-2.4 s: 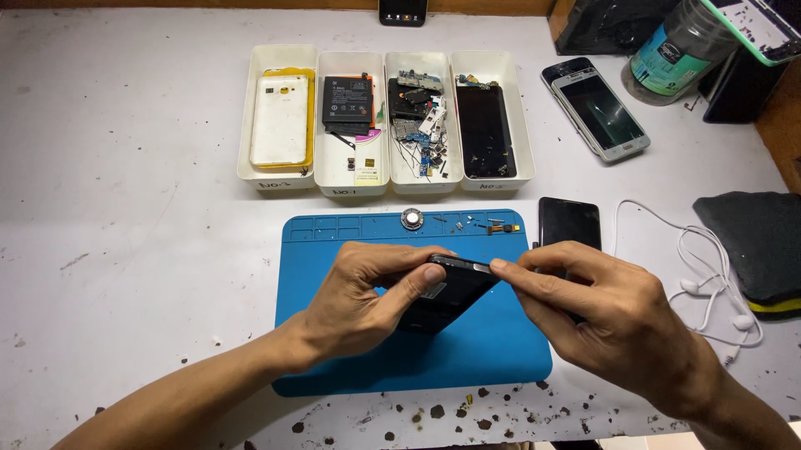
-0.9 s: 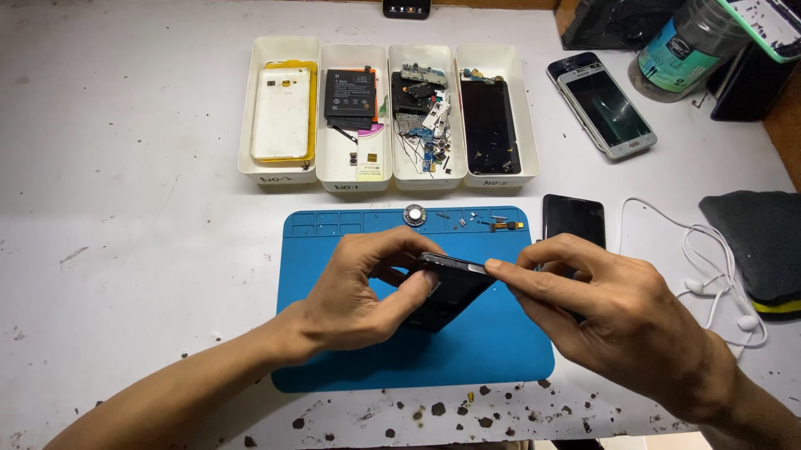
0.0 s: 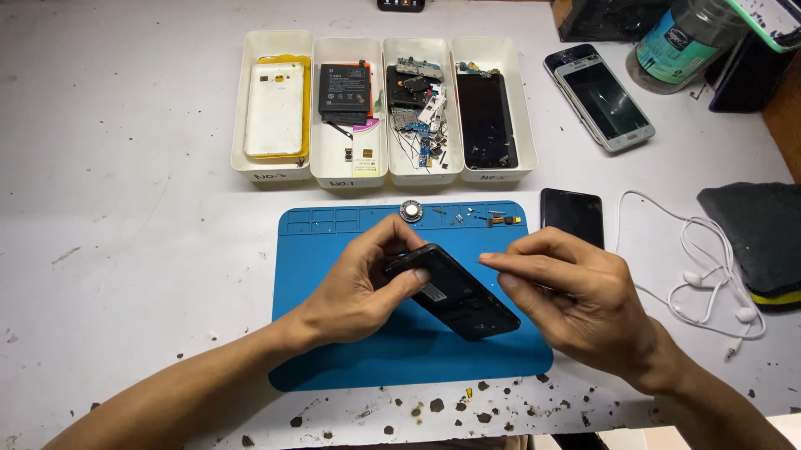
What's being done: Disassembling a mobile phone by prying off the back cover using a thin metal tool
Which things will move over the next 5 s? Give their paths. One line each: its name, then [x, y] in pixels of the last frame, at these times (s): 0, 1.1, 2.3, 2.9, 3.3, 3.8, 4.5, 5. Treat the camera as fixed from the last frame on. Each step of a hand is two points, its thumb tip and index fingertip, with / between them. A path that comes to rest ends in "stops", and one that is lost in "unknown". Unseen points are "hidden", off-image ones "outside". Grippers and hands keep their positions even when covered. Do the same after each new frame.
black phone without back cover: [453, 292] [446, 293] [449, 294] [448, 295] [441, 296] [419, 287] [420, 285] [425, 292]
thin brass pry tool: hidden [445, 256] [515, 282] [436, 250] [511, 271] hidden hidden hidden
left hand: [429, 273]/[423, 262] [420, 278]/[443, 259] [420, 279]/[447, 260] [423, 280]/[439, 270] [408, 278]/[425, 271] [392, 276]/[394, 272] [393, 285]/[409, 271] [410, 291]/[424, 282]
right hand: [502, 280]/[485, 255] [469, 279]/[448, 255] [474, 264]/[457, 243] [463, 266]/[443, 251] [494, 296]/[490, 268] [468, 299]/[464, 277] [475, 285]/[470, 275] [476, 285]/[467, 282]

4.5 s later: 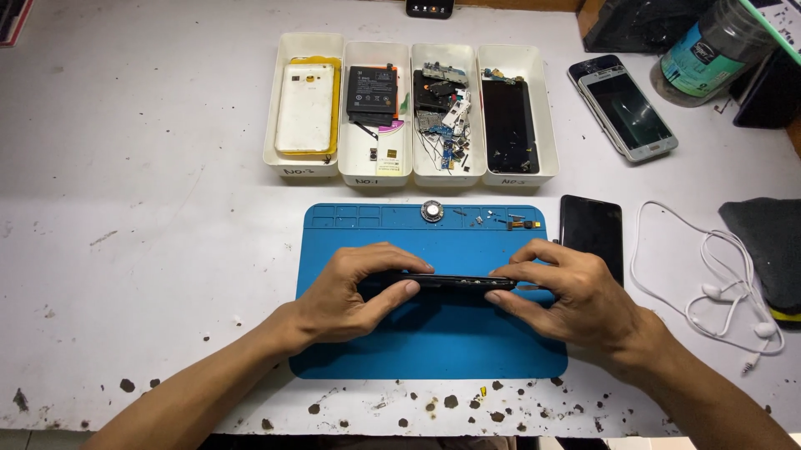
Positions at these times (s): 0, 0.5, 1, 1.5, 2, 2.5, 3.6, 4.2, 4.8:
black phone without back cover: [441, 283] [446, 290] [456, 298] [459, 294] [440, 264] [439, 278] [437, 279] [440, 279] [443, 274]
thin brass pry tool: hidden hidden hidden hidden [526, 271] [504, 266] [508, 272] [510, 278] [519, 289]
left hand: [415, 281]/[431, 269] [430, 288]/[445, 280] [454, 303]/[457, 288] [452, 287]/[462, 285] [406, 247]/[432, 231] [403, 306]/[423, 246] [395, 306]/[394, 279] [395, 300]/[391, 282] [399, 288]/[402, 275]
right hand: [495, 286]/[490, 276] [495, 286]/[487, 282] [478, 308]/[478, 287] [483, 289]/[472, 282] [489, 271]/[484, 231] [478, 309]/[478, 248] [481, 307]/[480, 252] [484, 305]/[483, 253] [494, 297]/[485, 262]

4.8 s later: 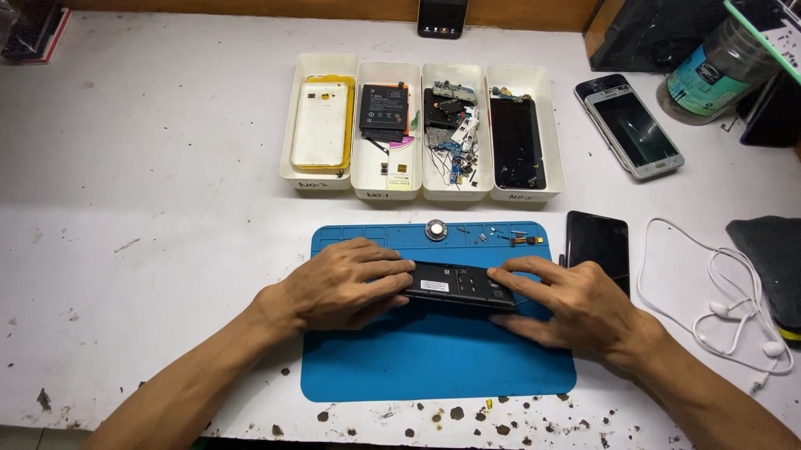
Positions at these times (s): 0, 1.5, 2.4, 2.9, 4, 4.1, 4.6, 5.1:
black phone without back cover: [451, 285] [450, 285] [455, 290] [454, 295] [452, 307] [453, 309] [454, 319] [451, 312]
thin brass pry tool: [526, 301] hidden hidden hidden [570, 313] [570, 313] [561, 318] [508, 319]
left hand: [408, 299]/[411, 285] [410, 289]/[426, 285] [410, 300]/[420, 290] [384, 292]/[415, 286] [425, 322]/[429, 308] [424, 327]/[429, 310] [426, 344]/[411, 333] [425, 341]/[424, 311]
right hand: [501, 309]/[492, 274] [508, 291]/[494, 281] [506, 307]/[501, 286] [513, 309]/[500, 287] [509, 324]/[496, 301] [513, 329]/[497, 304] [483, 356]/[488, 310] [479, 349]/[480, 283]

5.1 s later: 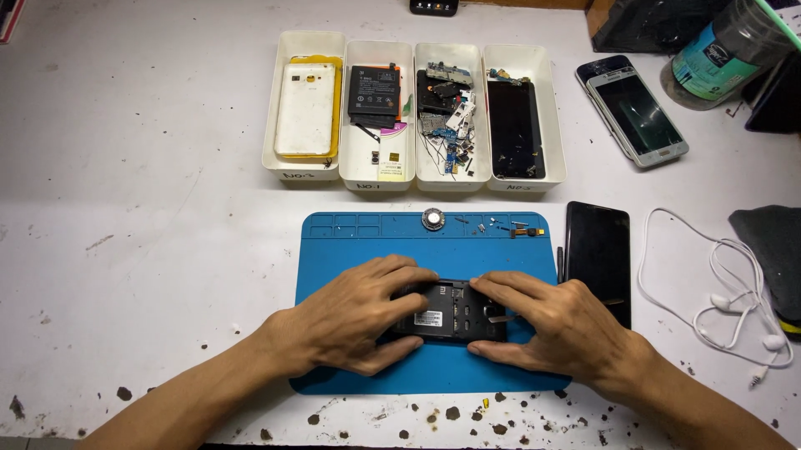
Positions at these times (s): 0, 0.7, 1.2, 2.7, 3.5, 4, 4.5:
black phone without back cover: [447, 311] [445, 311] [445, 310] [445, 310] [443, 297] [448, 283] [446, 278]
thin brass pry tool: [506, 318] [508, 312] [529, 309] [525, 309] [521, 301] [521, 298] [534, 296]
left hand: [419, 341]/[418, 310] [419, 344]/[429, 282] [360, 308]/[397, 273] [425, 216]/[436, 208] [419, 328]/[426, 273] [415, 295]/[429, 282] [398, 289]/[412, 279]
right hand: [476, 348]/[476, 279] [476, 349]/[471, 279] [500, 351]/[484, 278] [497, 348]/[484, 287] [493, 335]/[483, 262] [499, 303]/[486, 276] [513, 289]/[498, 278]

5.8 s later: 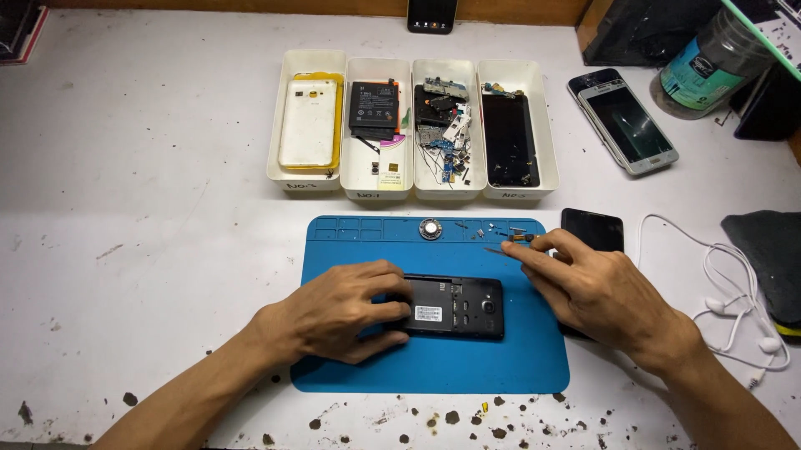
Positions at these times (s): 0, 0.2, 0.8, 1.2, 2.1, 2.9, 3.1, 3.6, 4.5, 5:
black phone without back cover: [444, 306] [445, 307] [456, 301] [463, 292] [461, 286] [464, 284] [446, 284] [441, 287] [444, 314] [445, 313]
thin brass pry tool: [516, 255] [526, 258] [604, 304] [639, 207] [606, 237] [597, 261] [597, 262] [595, 258] [516, 266] [516, 301]
left hand: [408, 336]/[403, 316] [411, 333]/[414, 310] [457, 332]/[472, 275] [456, 314]/[463, 288] [452, 294]/[451, 283] [459, 288]/[449, 289] [417, 292]/[420, 288] [415, 294]/[426, 286] [412, 325]/[401, 322] [408, 340]/[430, 277]
right hand: [535, 273]/[507, 243] [533, 272]/[515, 243] [579, 277]/[576, 247] [585, 246]/[565, 246] [546, 268]/[537, 264] [523, 282]/[524, 275] [522, 282]/[521, 278] [519, 282]/[519, 277] [510, 297]/[495, 284] [481, 335]/[480, 271]

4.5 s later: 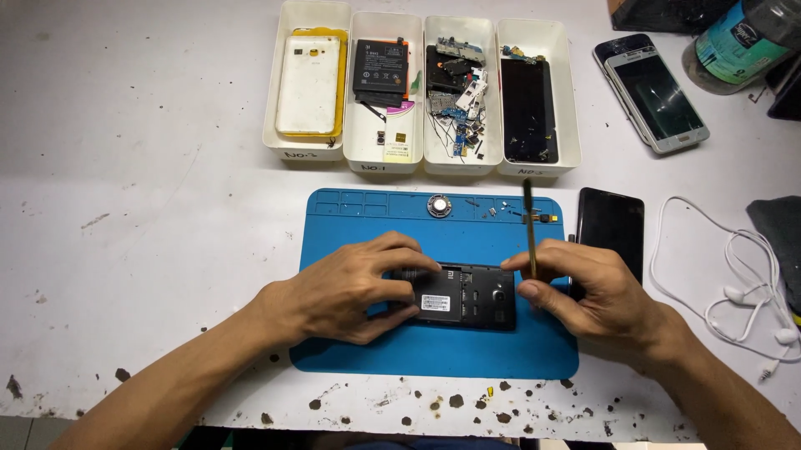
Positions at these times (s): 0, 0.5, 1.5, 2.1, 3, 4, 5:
black phone without back cover: [452, 296] [452, 295] [467, 292] [470, 286] [479, 292] [473, 302] [466, 300]
thin brass pry tool: [532, 247] [528, 284] [538, 271] [547, 270] [523, 254] [533, 329] [531, 331]
left hand: [417, 307]/[407, 303] [413, 322]/[438, 257] [399, 253]/[435, 248] [416, 316]/[448, 261] [435, 305]/[457, 300] [439, 309]/[460, 301] [427, 298]/[442, 289]
right hand: [523, 280]/[507, 266] [490, 318]/[491, 252] [507, 277]/[494, 268] [511, 266]/[495, 252] [511, 256]/[491, 284] [502, 312]/[495, 305] [510, 303]/[501, 282]

